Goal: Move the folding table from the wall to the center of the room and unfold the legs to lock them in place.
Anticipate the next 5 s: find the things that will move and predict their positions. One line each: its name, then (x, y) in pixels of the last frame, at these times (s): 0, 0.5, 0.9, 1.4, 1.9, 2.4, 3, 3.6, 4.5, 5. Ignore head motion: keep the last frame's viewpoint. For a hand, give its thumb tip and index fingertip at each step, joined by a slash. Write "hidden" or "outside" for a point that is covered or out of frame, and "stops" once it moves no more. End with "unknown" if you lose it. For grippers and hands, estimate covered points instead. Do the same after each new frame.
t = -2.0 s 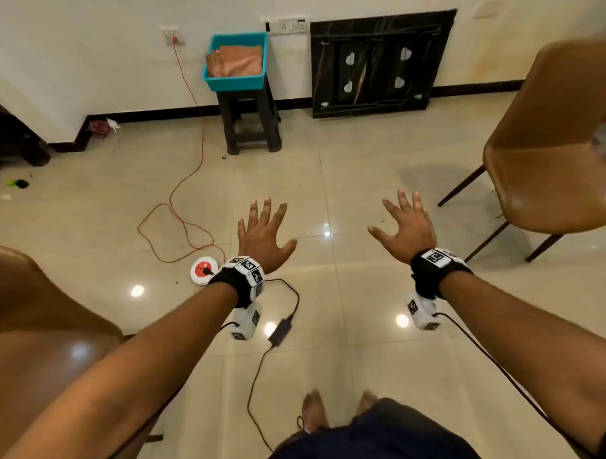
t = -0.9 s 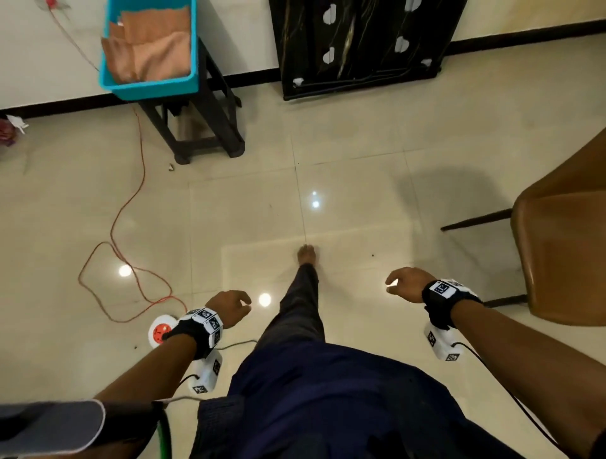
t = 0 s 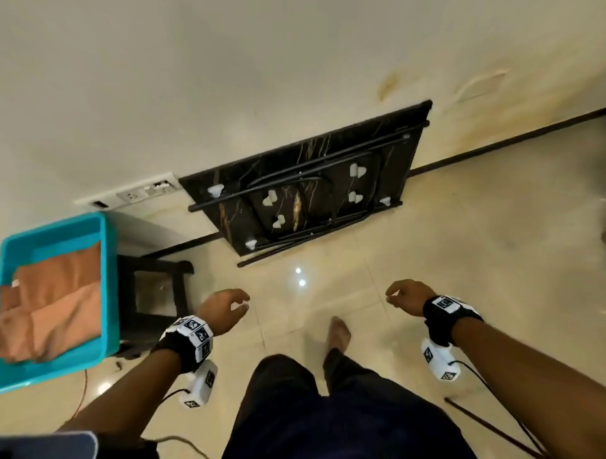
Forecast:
black marble-pattern folding table: (314, 192) (318, 192) (316, 199) (311, 194) (316, 194) (321, 206) (341, 243) (337, 317) outside outside
left hand: (246, 308)/(247, 303) (282, 164)/(283, 146) (285, 173)/(289, 146) (284, 170)/(291, 146) (296, 163)/(297, 155) (315, 180)/(310, 174) (339, 212)/(338, 208) (332, 302)/(336, 296) outside outside
right hand: (386, 300)/(386, 299) (308, 184)/(318, 189) (310, 165)/(313, 179) (305, 165)/(318, 181) (313, 173)/(322, 194) (316, 178)/(326, 192) (338, 220)/(347, 231) (332, 305)/(340, 319) outside outside

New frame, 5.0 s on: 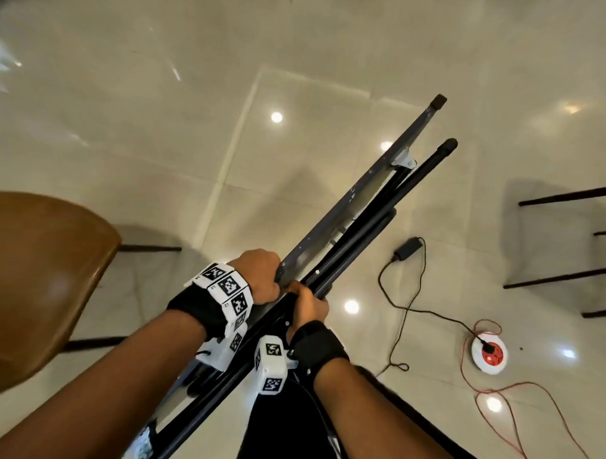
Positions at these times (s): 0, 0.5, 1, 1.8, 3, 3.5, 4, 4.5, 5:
black marble-pattern folding table: (298, 268) (355, 155) (365, 134) (350, 107) (363, 113) (352, 120) (337, 125) (336, 130) (331, 131)
left hand: (276, 289)/(269, 283) (337, 155)/(334, 151) (347, 120)/(349, 116) (334, 88)/(343, 82) (348, 114)/(357, 89) (341, 143)/(331, 136) (310, 188)/(301, 184) (248, 209)/(238, 207) (161, 211)/(179, 202)
right hand: (281, 290)/(293, 284) (338, 169)/(351, 165) (344, 132)/(348, 146) (336, 99)/(338, 121) (379, 99)/(383, 104) (377, 100)/(386, 99) (375, 108)/(385, 113) (374, 113)/(389, 117) (375, 114)/(390, 118)

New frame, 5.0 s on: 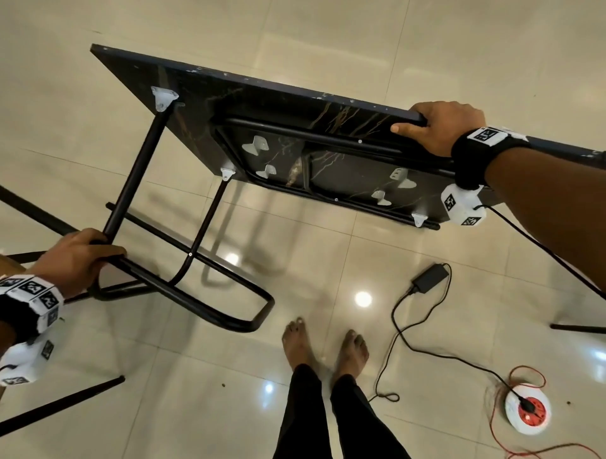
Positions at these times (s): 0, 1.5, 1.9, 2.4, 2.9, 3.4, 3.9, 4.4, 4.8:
black marble-pattern folding table: (327, 151) (350, 125) (336, 122) (340, 119) (346, 120) (350, 122) (354, 121) (367, 122) (381, 125)
left hand: (91, 270)/(118, 255) (347, 84)/(336, 86) (348, 78)/(344, 83) (350, 72)/(343, 78) (350, 68)/(343, 74) (347, 69)/(342, 73) (348, 69)/(342, 71) (351, 66)/(353, 65) (408, 77)/(388, 80)
right hand: (395, 126)/(417, 129) (373, 129)/(375, 115) (334, 131)/(338, 127) (352, 192)/(357, 188) (427, 270)/(436, 256) (489, 299)/(493, 285) (536, 307)/(542, 308) (541, 333)/(549, 328) (511, 323)/(514, 316)

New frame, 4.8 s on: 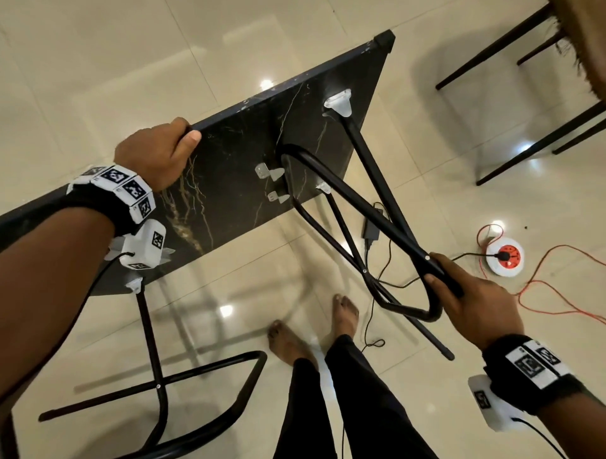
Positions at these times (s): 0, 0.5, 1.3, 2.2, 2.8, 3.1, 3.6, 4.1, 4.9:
black marble-pattern folding table: (206, 199) (205, 195) (210, 189) (198, 180) (191, 181) (189, 172) (189, 178) (192, 181) (191, 184)
left hand: (195, 132)/(182, 142) (200, 128)/(178, 140) (196, 114)/(169, 130) (191, 105)/(165, 125) (190, 101)/(167, 113) (183, 87)/(155, 87) (184, 75)/(164, 87) (181, 68)/(168, 79) (178, 67)/(160, 71)
right hand: (435, 278)/(436, 257) (425, 275)/(426, 257) (547, 374)/(563, 396) (381, 285)/(389, 265) (272, 204)/(293, 178) (266, 184)/(285, 172) (270, 183)/(280, 185) (266, 179)/(275, 174) (252, 145)/(263, 146)

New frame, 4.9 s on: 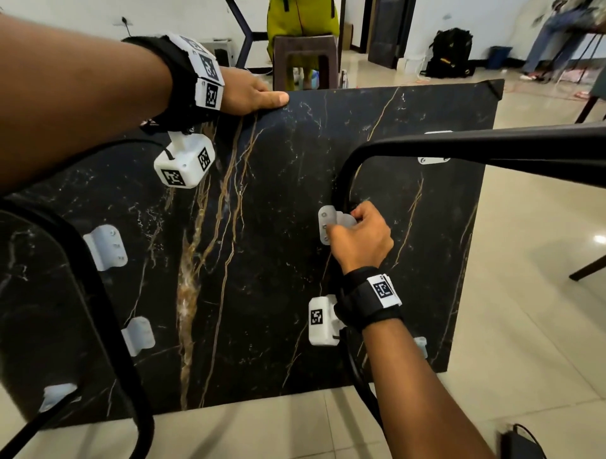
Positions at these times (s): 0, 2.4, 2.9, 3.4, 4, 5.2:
black marble-pattern folding table: (232, 246) (214, 232) (208, 193) (155, 185) (43, 162) (97, 163)
right hand: (334, 224)/(349, 226) (340, 226)/(357, 224) (227, 83)/(246, 17) (178, 133)/(215, 135) (145, 149)/(194, 139) (157, 125)/(192, 117)

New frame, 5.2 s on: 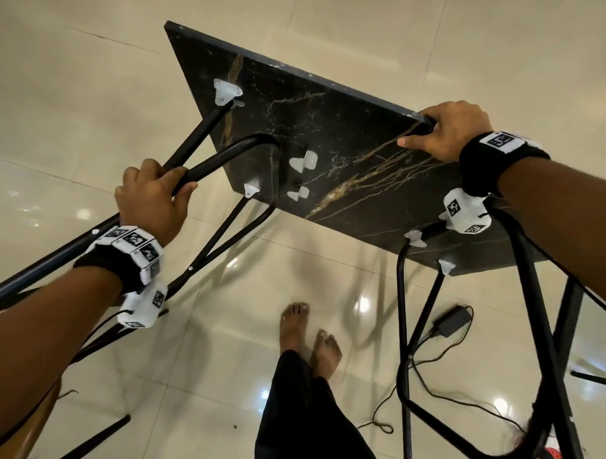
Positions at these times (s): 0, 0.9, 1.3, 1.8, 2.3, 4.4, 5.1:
black marble-pattern folding table: (369, 175) (393, 161) (396, 162) (397, 165) (402, 165) (410, 156) (404, 159)
left hand: (191, 183)/(179, 172) (230, 157)/(220, 151) (230, 149)/(218, 142) (247, 153)/(237, 148) (263, 146)/(254, 140) (322, 182)/(312, 179) (321, 177)/(304, 176)
right hand: (398, 135)/(421, 132) (426, 134)/(456, 140) (425, 132)/(456, 138) (427, 132)/(455, 138) (427, 129)/(453, 133) unknown

